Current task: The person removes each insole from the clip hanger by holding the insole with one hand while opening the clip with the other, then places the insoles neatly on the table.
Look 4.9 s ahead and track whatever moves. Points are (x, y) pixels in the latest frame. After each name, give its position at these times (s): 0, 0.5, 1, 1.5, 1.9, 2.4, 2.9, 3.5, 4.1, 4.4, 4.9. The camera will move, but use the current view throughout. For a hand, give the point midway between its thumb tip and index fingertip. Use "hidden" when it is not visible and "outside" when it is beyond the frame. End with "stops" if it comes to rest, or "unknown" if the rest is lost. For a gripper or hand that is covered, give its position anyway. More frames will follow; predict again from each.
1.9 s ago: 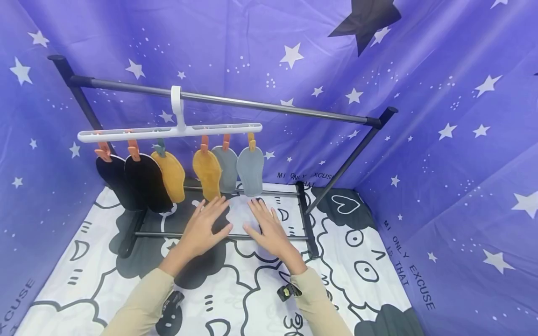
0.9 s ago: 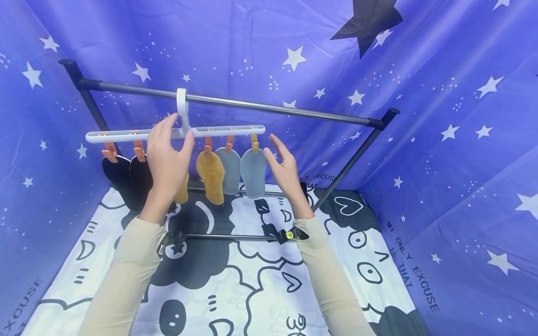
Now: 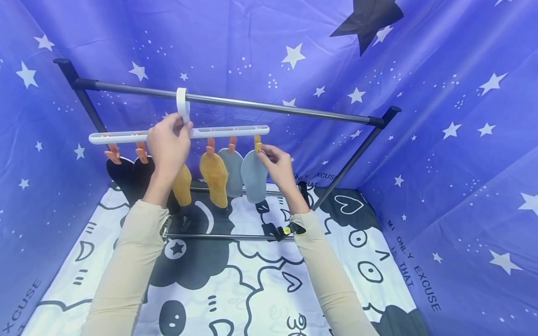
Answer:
white clip hanger: (183, 133) (200, 134) (211, 136) stops
gray-blue insole: (255, 175) (266, 179) (273, 183) (273, 186) (273, 186) (273, 186) (273, 188) (273, 190) (274, 191) stops
left hand: (194, 119) (209, 120) (220, 122) (224, 123) (224, 123) (219, 120) (230, 139) (275, 163) (285, 160) (286, 157) (287, 155)
right hand: (266, 150) (278, 153) (286, 158) (288, 161) (288, 162) (289, 164) (289, 171) (289, 186) (288, 194) stops

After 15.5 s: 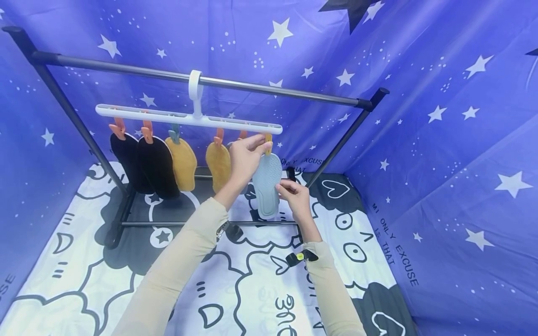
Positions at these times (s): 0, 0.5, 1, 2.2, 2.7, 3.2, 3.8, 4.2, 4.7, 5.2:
gray-blue insole: (267, 185) (268, 187) (274, 187) (308, 168) (341, 165) (353, 175) (327, 196) (319, 205) (316, 211) (316, 215)
right hand: (283, 185) (284, 187) (291, 186) (324, 169) (355, 167) (367, 177) (343, 193) (333, 201) (329, 206) (330, 210)

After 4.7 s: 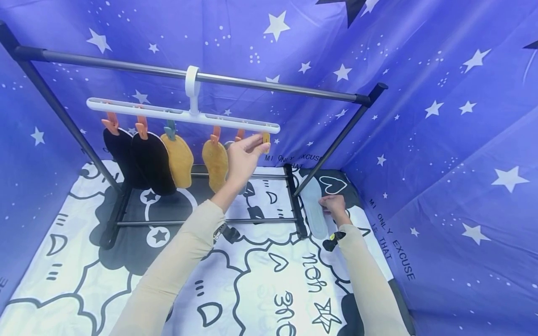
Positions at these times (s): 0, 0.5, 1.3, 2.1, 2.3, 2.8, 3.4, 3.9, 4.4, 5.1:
gray-blue insole: (314, 207) (315, 213) (317, 225) (317, 230) (317, 230) (317, 231) (318, 233) (318, 233) (319, 228) (319, 228)
right hand: (326, 202) (328, 206) (330, 219) (331, 223) (331, 224) (331, 224) (331, 224) (333, 222) (325, 202) (301, 180)

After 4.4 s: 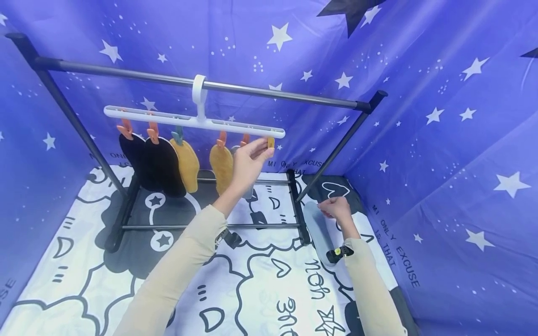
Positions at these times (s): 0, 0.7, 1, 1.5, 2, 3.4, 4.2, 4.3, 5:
gray-blue insole: (248, 190) (248, 190) (248, 190) (248, 190) (248, 190) (252, 181) stops
left hand: (278, 144) (267, 146) (249, 141) (248, 140) (252, 138) stops
right hand: (327, 207) (304, 184) (293, 173) (273, 171) (265, 175) stops

